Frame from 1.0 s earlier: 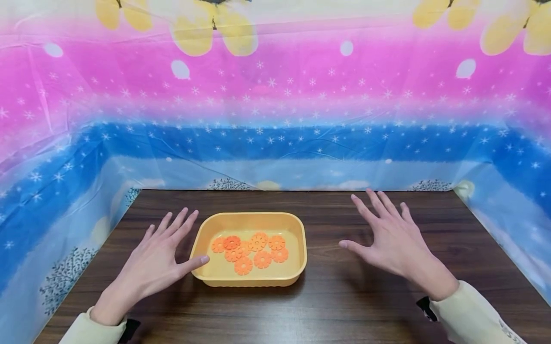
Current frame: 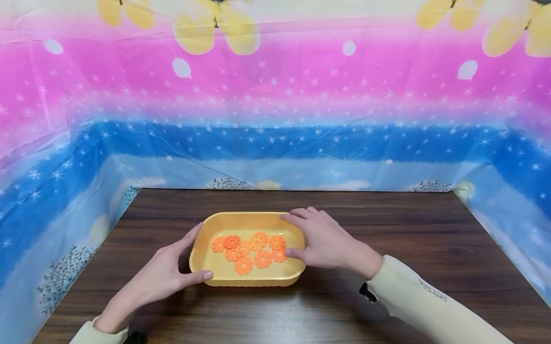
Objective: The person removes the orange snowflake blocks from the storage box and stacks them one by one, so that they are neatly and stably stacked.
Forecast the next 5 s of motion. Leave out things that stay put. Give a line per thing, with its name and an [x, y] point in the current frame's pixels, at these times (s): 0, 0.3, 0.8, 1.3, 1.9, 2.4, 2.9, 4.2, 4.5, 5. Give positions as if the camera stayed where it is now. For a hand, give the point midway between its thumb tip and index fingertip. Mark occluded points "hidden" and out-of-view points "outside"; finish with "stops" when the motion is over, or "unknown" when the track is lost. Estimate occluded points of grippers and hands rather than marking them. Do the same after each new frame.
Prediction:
right hand: [276, 232] [266, 237] [259, 242] [258, 251] stops

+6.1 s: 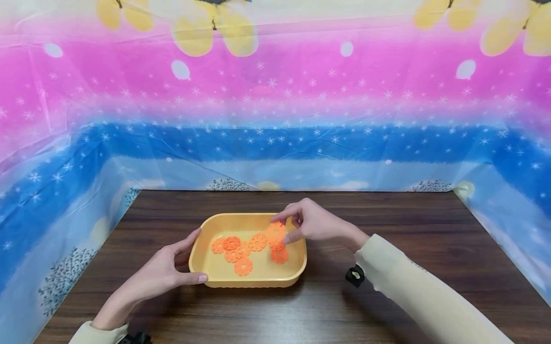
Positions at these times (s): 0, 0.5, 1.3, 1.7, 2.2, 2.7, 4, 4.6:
orange snowflake block: [276, 233] [312, 225] [347, 236] [352, 240] stops
right hand: [272, 229] [305, 223] [340, 233] [343, 236] [342, 238] [341, 239] [341, 239] [330, 231]

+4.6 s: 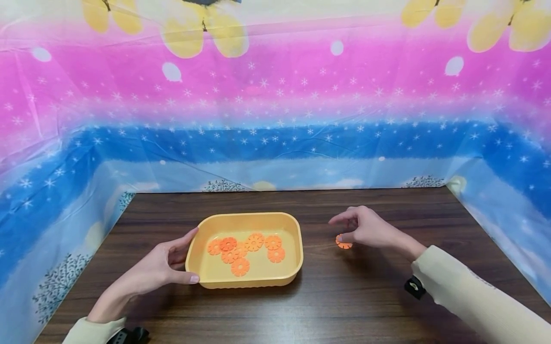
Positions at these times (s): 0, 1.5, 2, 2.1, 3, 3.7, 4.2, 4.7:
right hand: [325, 229] [244, 254] [240, 262] stops

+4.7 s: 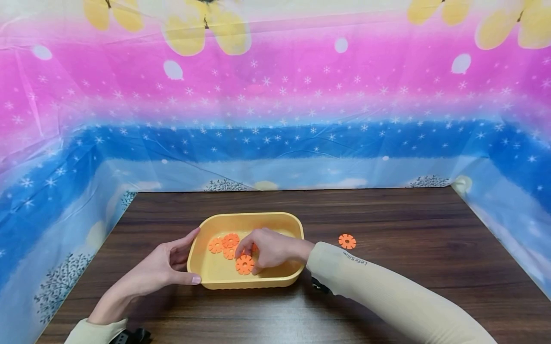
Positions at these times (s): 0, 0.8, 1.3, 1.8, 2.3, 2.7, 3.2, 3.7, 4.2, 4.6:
orange snowflake block: [245, 265] [244, 259] [251, 247] [272, 238] [297, 229] [317, 228] [339, 236] [350, 239] stops
right hand: [242, 262] [241, 257] [248, 244] [266, 236] [291, 229] [310, 227] [331, 233] [342, 236] stops

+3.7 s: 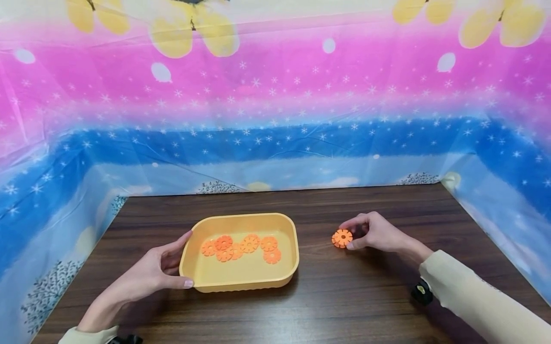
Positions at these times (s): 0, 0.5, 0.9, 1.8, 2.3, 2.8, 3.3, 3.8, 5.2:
right hand: [335, 235] [333, 236] [333, 238] [332, 237] [332, 238] [332, 238] [331, 226] [308, 221] [248, 236]

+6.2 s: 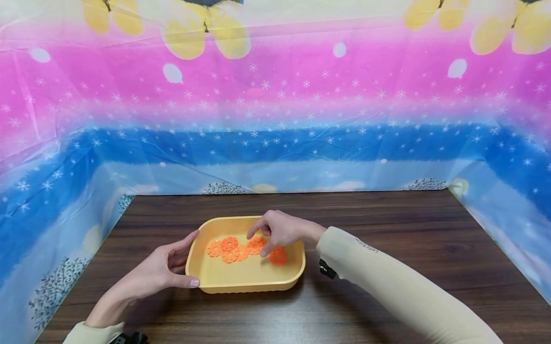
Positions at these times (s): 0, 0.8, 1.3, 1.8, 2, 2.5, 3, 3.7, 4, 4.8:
orange snowflake block: [257, 245] [256, 246] [254, 249] [251, 252] [250, 252] [246, 258] [247, 256] [246, 254] [248, 248] [274, 237]
right hand: [250, 244] [251, 248] [249, 247] [248, 249] [248, 250] [244, 254] [245, 253] [244, 251] [244, 245] [268, 233]

